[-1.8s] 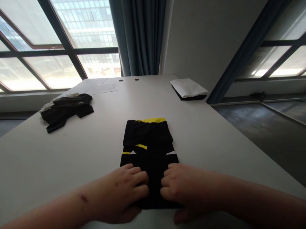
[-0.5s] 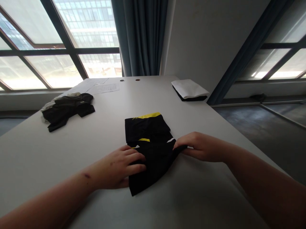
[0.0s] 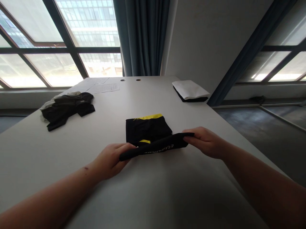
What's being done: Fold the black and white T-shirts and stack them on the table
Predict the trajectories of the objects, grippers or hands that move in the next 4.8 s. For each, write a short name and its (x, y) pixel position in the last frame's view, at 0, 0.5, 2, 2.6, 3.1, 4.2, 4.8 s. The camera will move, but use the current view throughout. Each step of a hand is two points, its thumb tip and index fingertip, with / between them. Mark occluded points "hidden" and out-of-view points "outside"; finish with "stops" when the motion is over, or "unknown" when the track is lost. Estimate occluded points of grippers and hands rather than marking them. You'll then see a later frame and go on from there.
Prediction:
black T-shirt with yellow and white print: (152, 137) (158, 156) (159, 158) (166, 157) (163, 168) (186, 147) (191, 64)
left hand: (128, 156)/(136, 154) (129, 149)/(130, 153) (153, 148)/(149, 134) (160, 147)/(157, 131) (154, 141)/(149, 144) (153, 140)/(148, 147) (149, 142)/(146, 146)
right hand: (180, 138)/(186, 146) (183, 136)/(177, 142) (167, 138)/(164, 134) (170, 137)/(170, 134) (170, 134)/(169, 132) (193, 124)/(178, 116) (198, 65)/(208, 55)

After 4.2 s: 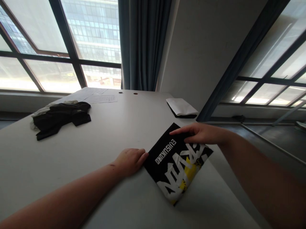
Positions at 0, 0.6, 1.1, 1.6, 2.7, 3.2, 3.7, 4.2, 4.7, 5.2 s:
black T-shirt with yellow and white print: (178, 163) (182, 87) (179, 106) (182, 105) stops
black Nike T-shirt: (62, 118) (62, 118) (62, 118) (62, 118) (69, 115) (117, 128) (122, 130) (129, 145) (129, 159) (124, 162)
left hand: (147, 154)/(143, 161) (143, 156)/(140, 160) (143, 155)/(140, 160) (155, 150)/(154, 148) (101, 122)/(101, 120) (140, 140)/(143, 133) (130, 149)/(131, 148) (122, 146)/(125, 138) (126, 152)/(125, 152) (108, 138)/(108, 133)
right hand: (184, 141)/(171, 133) (187, 89)/(195, 82) (183, 110)/(186, 106) (173, 117)/(180, 110) (160, 137)/(157, 132) (160, 136)/(157, 131) (163, 138)/(157, 134) (171, 134)/(166, 136) (146, 151)/(145, 148) (141, 177)/(143, 174)

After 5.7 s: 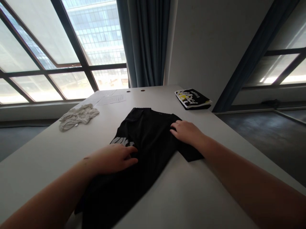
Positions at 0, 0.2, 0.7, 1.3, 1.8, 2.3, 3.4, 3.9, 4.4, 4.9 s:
black Nike T-shirt: (141, 156) (146, 163) (156, 162) (154, 163) (153, 161) (152, 160) (153, 170) (152, 162) (156, 159) (157, 159)
left hand: (136, 158)/(135, 154) (135, 145)/(137, 140) (132, 140)/(130, 135) (113, 127)/(109, 124) (120, 128)/(120, 123) (119, 125)/(118, 121) (116, 178)/(120, 162) (124, 126)/(120, 121) (146, 116)/(145, 112) (150, 119)/(149, 114)
right hand: (171, 131)/(172, 129) (163, 138)/(167, 133) (174, 134)/(170, 126) (178, 125)/(178, 120) (184, 120)/(185, 117) (187, 119)/(190, 114) (176, 159)/(168, 143) (175, 126)/(177, 120) (158, 121)/(157, 116) (160, 120)/(159, 115)

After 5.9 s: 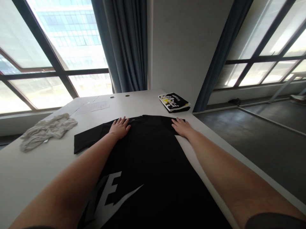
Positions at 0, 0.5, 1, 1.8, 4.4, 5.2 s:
black Nike T-shirt: (144, 167) (140, 171) (140, 170) (141, 169) (138, 170) (143, 169)
left hand: (130, 126)/(129, 119) (81, 150)/(86, 142) (81, 141)/(74, 141) (81, 140)/(74, 140) unknown
right hand: (172, 124)/(172, 120) (176, 123)/(180, 119) (181, 124)/(183, 122) (177, 123)/(172, 116) (164, 122)/(160, 120) (156, 134)/(152, 127)

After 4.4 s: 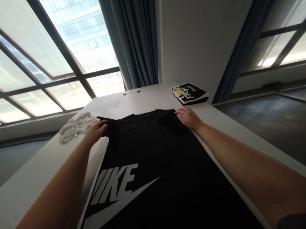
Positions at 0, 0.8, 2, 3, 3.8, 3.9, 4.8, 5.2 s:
black Nike T-shirt: (153, 162) (158, 161) (151, 153) (140, 165) (133, 164) (133, 164) (154, 157) (155, 157)
right hand: (177, 115)/(173, 114) (169, 128)/(165, 121) (172, 117)/(169, 111) (125, 125)/(124, 125) (114, 118)/(114, 118) (116, 115)/(117, 117) (137, 116)/(140, 111) (154, 109)/(156, 107)

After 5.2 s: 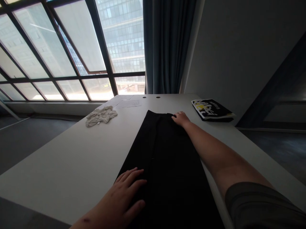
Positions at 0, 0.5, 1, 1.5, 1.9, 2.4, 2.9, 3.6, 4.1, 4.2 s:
black Nike T-shirt: (165, 162) (164, 164) (162, 160) (152, 164) (150, 163) (154, 160) (156, 160) (155, 169) (153, 158) (152, 158)
left hand: (142, 203)/(148, 183) outside outside (145, 228)/outside outside (151, 219)/(154, 222) (142, 173)/(146, 158) (153, 137)/(152, 132) (148, 118)/(145, 116) (146, 117)/(143, 115)
right hand: (172, 117)/(173, 115) (183, 122)/(182, 120) (184, 119)/(182, 116) (168, 112)/(168, 108) (161, 125)/(160, 121) (163, 121)/(163, 118) (162, 125)/(162, 120) (157, 162)/(155, 147) stops

